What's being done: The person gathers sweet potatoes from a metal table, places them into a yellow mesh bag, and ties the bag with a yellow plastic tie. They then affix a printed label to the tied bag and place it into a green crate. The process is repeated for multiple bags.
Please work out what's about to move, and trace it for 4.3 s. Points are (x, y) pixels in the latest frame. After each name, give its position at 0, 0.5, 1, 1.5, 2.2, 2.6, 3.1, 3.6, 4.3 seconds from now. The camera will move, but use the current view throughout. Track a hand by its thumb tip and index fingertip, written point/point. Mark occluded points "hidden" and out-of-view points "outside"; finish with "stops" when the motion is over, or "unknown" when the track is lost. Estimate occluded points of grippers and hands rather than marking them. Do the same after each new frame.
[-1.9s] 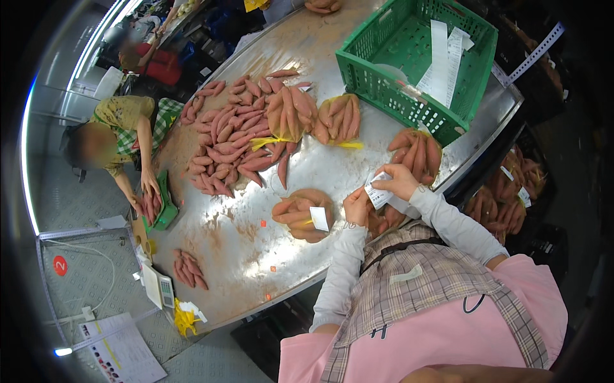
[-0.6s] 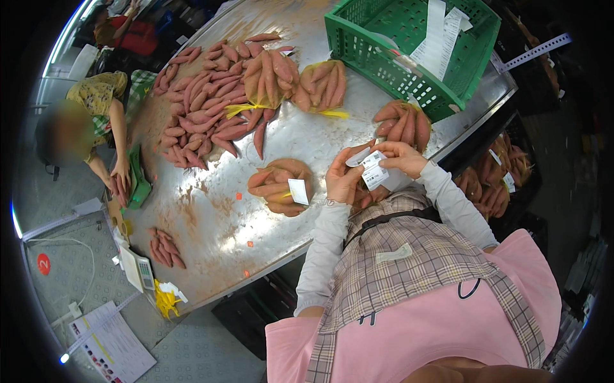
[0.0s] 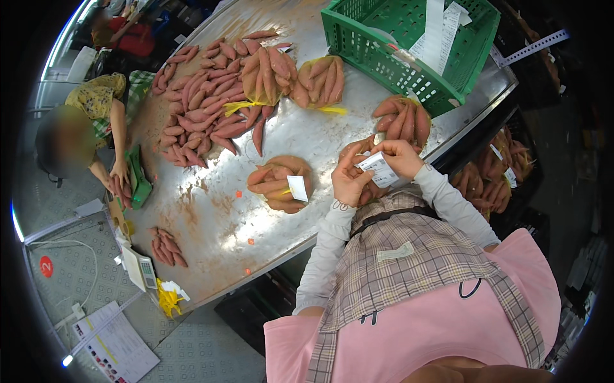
strip of white printed labels: (379, 169) (382, 167) (366, 161) (360, 155) (359, 156) (362, 151) (365, 145) (367, 147) (367, 153)
left hand: (373, 174)/(361, 146) (353, 172)/(342, 147) (350, 151)/(351, 150) (342, 154)/(347, 149) (339, 144)/(345, 148) (348, 157)/(348, 146) (353, 153)/(352, 149) (354, 153)/(354, 150) (347, 139)/(346, 141)
right hand: (377, 155)/(370, 154) (377, 157)/(373, 155) (366, 155)/(368, 157) (355, 148)/(359, 148) (353, 151)/(358, 147) (354, 143)/(357, 144) (356, 135)/(359, 136) (360, 143)/(362, 144) (363, 156)/(364, 149)

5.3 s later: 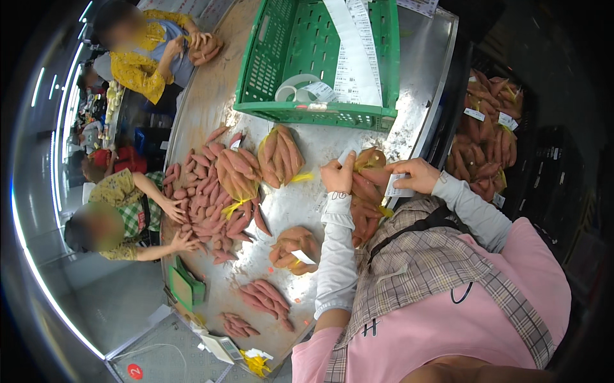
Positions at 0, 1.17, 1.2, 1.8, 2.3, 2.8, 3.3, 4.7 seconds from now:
yellow mesh bag of sweet potatoes: (371, 172) (371, 172) (371, 172) (371, 172) (371, 172) (371, 172) (371, 172) (358, 172)
strip of white printed labels: (398, 187) (371, 158) (371, 157) (367, 156) (358, 152) (360, 154) (362, 156) hidden
left hand: (355, 154)/(346, 163) (350, 150)/(348, 145) (349, 149)/(346, 144) (339, 147)/(344, 146) (335, 149)/(344, 145) (333, 145)/(340, 145) (338, 145)/(342, 146) (349, 216)/(316, 211)
right hand: (398, 182)/(394, 176) (355, 145)/(356, 143) (356, 144)/(358, 143) (355, 144)/(355, 145) (349, 143)/(351, 143) (349, 144)/(353, 144) (346, 146)/(350, 144) (361, 182)/(372, 141)

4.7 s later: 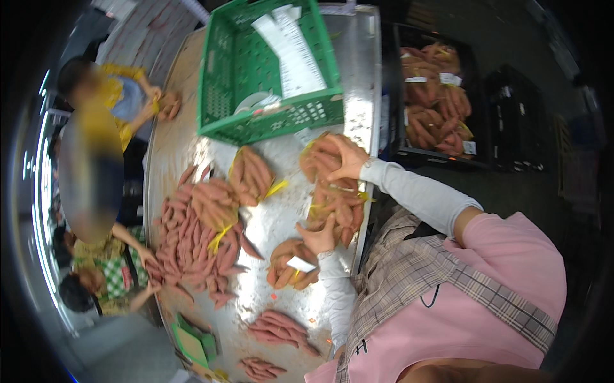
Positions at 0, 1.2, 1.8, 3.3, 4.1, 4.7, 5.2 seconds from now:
yellow mesh bag of sweet potatoes: (293, 265) (293, 265) (293, 265) (293, 265) (292, 266) (325, 267) (425, 107)
yellow mesh bag of sweet potatoes: (337, 213) (344, 207) (386, 171) (421, 88) (418, 92) (425, 89) (425, 89)
yellow mesh bag of sweet potatoes: (327, 159) (468, 114) (457, 121) (456, 108) stops
left hand: (333, 214)/(300, 221) (320, 228)/(320, 222) (353, 200)/(353, 184) (391, 159)/(379, 145) (264, 275)/(269, 261) (317, 274)/(317, 257) (422, 105)/(422, 98)
right hand: (334, 174)/(334, 133) (474, 115)/(467, 93) (460, 119)/(453, 104) (421, 83)/(418, 75) (418, 100)/(407, 86) (474, 125)/(480, 107) (511, 155)/(517, 141)

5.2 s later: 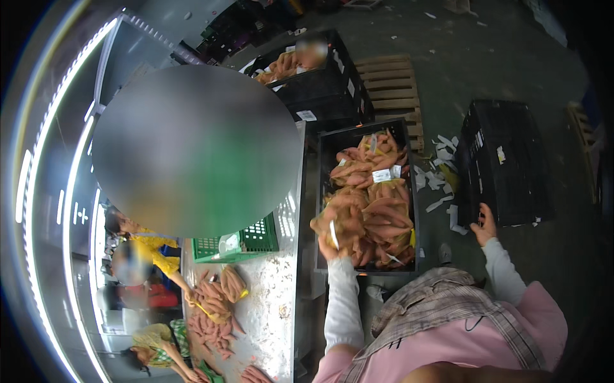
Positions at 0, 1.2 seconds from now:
yellow mesh bag of sweet potatoes: (340, 225) (346, 156)
left hand: (321, 234)/(328, 222) (367, 165)/(347, 156)
right hand: (474, 227)/(483, 204) (407, 136)/(402, 127)

